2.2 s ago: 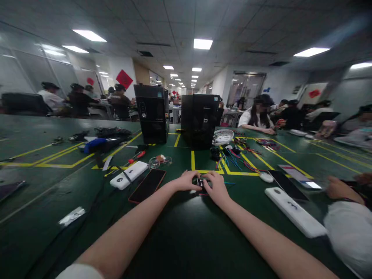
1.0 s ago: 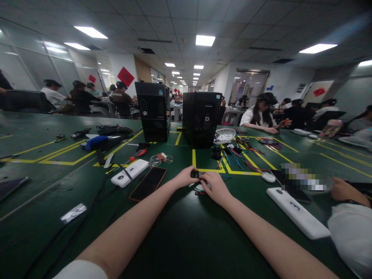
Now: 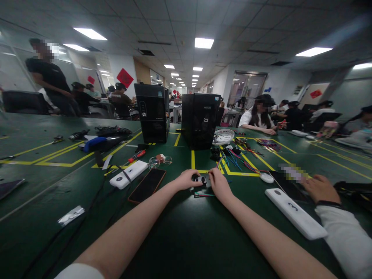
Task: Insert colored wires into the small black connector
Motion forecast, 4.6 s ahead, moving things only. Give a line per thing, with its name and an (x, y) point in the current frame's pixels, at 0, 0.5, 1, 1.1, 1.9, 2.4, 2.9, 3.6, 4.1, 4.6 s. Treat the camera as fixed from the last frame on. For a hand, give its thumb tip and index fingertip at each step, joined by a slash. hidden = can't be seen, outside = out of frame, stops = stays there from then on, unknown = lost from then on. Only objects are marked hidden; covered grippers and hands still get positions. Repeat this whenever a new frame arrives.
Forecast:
small black connector: (196, 177) (195, 176) (196, 176) (196, 176) (201, 182) (243, 178) (247, 180) stops
bunch of colored wires: (204, 191) (199, 192) (200, 194) (200, 194) (206, 185) (248, 181) hidden hidden hidden hidden
left hand: (202, 184)/(201, 178) (200, 180)/(199, 175) (201, 181)/(200, 175) (201, 181)/(200, 175) (204, 191)/(207, 173) (203, 188)/(206, 173) (203, 188)/(206, 177) (203, 188)/(206, 180) stops
right hand: (210, 175)/(208, 175) (198, 195)/(198, 193) (208, 197)/(205, 198) (208, 198)/(205, 198) (206, 187)/(206, 180) (242, 180)/(247, 183) (255, 172)/(253, 170) (252, 174)/(249, 173) (250, 175)/(248, 172) (249, 179)/(246, 180)

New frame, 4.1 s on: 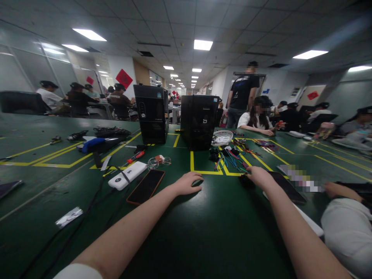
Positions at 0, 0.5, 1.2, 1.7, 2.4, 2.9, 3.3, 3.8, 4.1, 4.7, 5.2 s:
small black connector: (246, 181) (246, 181) (246, 181) (246, 181) (246, 181) (246, 181) (246, 181) (246, 181) (246, 182) (217, 177) (195, 181)
bunch of colored wires: hidden hidden (255, 188) (255, 188) (256, 188) (259, 190) (258, 190) (258, 190) (259, 190) (224, 181) (211, 182)
right hand: (248, 175)/(246, 173) (247, 179)/(245, 181) (258, 177)/(253, 176) (258, 177)/(252, 175) (257, 182)/(249, 176) (259, 187)/(252, 177) (262, 182)/(256, 175) (260, 185)/(249, 180) (258, 187)/(248, 182) (223, 182)/(219, 175) (200, 187)/(197, 175)

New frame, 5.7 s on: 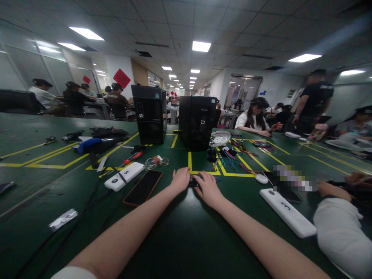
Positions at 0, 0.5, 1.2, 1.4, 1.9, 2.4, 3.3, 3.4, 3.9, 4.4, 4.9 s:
left hand: (188, 171)/(191, 170) (188, 171)/(191, 170) (190, 171)/(191, 169) (190, 171)/(191, 170) (188, 172)/(191, 170) (189, 172)/(192, 169) (195, 178)/(198, 176) (196, 182)/(198, 176) stops

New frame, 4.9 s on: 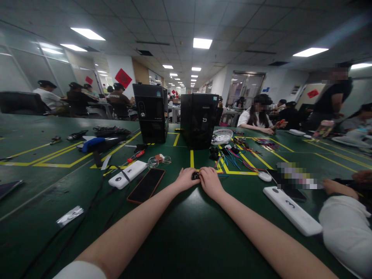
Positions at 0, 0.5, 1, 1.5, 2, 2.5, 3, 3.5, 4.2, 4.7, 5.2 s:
bunch of colored wires: (211, 177) (211, 178) (208, 174) (205, 183) (204, 184) (203, 184) (205, 186) (204, 188) (204, 189) (207, 189) (202, 182)
right hand: (201, 176)/(198, 175) (205, 171)/(203, 171) (197, 182)/(197, 184) (205, 174)/(203, 173) (204, 174)/(202, 175) (202, 177)/(201, 177) (202, 176)/(199, 174) (202, 175)/(201, 175) (203, 176)/(201, 176) (213, 190)/(206, 184) (209, 181)/(207, 181)

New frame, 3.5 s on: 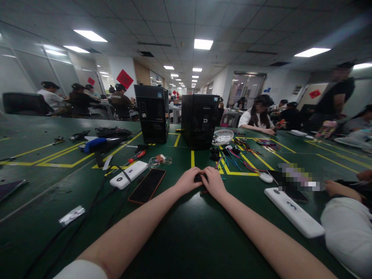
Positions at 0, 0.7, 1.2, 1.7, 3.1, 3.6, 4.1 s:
small black connector: (198, 177) (194, 173) (196, 175) (196, 174) (247, 182) stops
left hand: (203, 183)/(204, 175) (199, 177)/(196, 172) (200, 178)/(197, 172) (199, 178)/(197, 171) (203, 183)/(205, 179) stops
right hand: (203, 176)/(202, 176) (204, 177)/(202, 177) (214, 191)/(207, 185) (210, 182)/(208, 181) (248, 170)/(249, 173) (248, 175)/(244, 173) (249, 179)/(244, 178)

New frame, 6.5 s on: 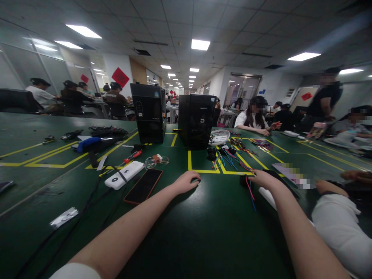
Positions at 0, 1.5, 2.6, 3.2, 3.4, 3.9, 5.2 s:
small black connector: (244, 181) (245, 180) (192, 181) (194, 181) (194, 181) (195, 182) (192, 178)
bunch of colored wires: (251, 191) (251, 191) (201, 184) (212, 185) (212, 185) (212, 184) hidden
left hand: (200, 183)/(202, 181) (199, 183)/(201, 181) (188, 167)/(192, 164) (192, 171)/(196, 172) (193, 171)/(196, 171) (193, 170)/(196, 168) (189, 168)/(190, 165)
right hand: (249, 177)/(249, 175) (252, 180)/(250, 182) (199, 187)/(194, 177) (203, 186)/(196, 177) (202, 187)/(196, 178) (203, 188)/(196, 178) (196, 181)/(191, 173)

